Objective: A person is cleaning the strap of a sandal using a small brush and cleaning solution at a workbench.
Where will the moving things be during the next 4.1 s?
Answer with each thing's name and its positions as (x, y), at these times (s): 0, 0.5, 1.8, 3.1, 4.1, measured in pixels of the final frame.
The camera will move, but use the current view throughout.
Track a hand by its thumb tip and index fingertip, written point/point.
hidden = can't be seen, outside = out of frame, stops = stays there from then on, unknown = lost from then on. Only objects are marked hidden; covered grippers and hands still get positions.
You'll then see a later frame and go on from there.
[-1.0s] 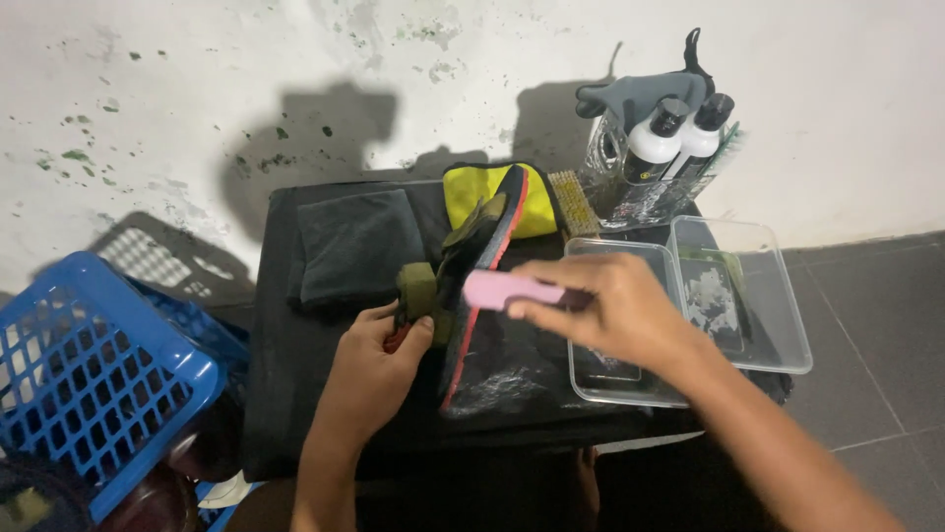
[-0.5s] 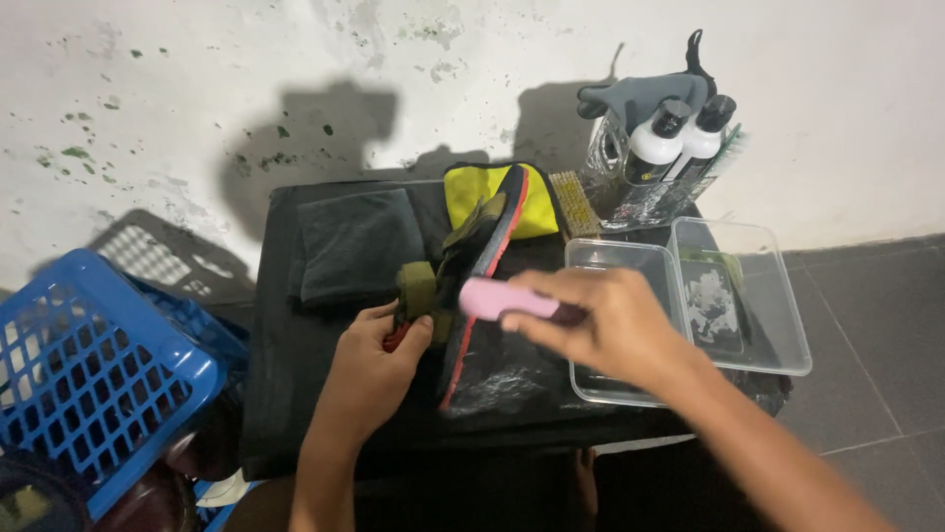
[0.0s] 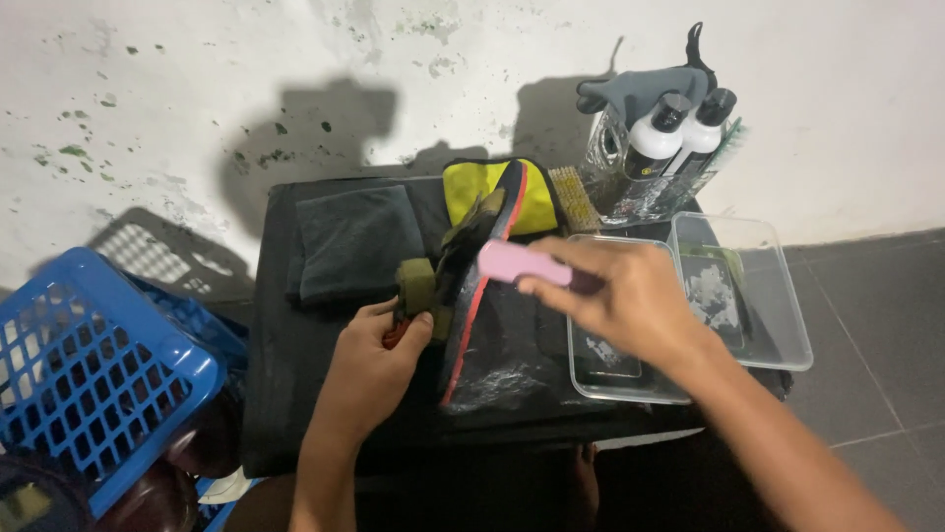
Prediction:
sandal with olive straps and red-edged sole: (465, 276) (466, 277) (465, 277) (454, 263) (468, 246)
small pink brush: (536, 269) (525, 293) (532, 262) (518, 315) (505, 305)
left hand: (429, 319)/(410, 367) (431, 318)/(418, 363) (431, 320)/(425, 359) (407, 300)/(403, 336) (442, 289)/(446, 302)
right hand: (528, 286)/(528, 243) (518, 307)/(512, 271) (522, 283)/(526, 240) (512, 340)/(511, 297) (513, 322)/(502, 291)

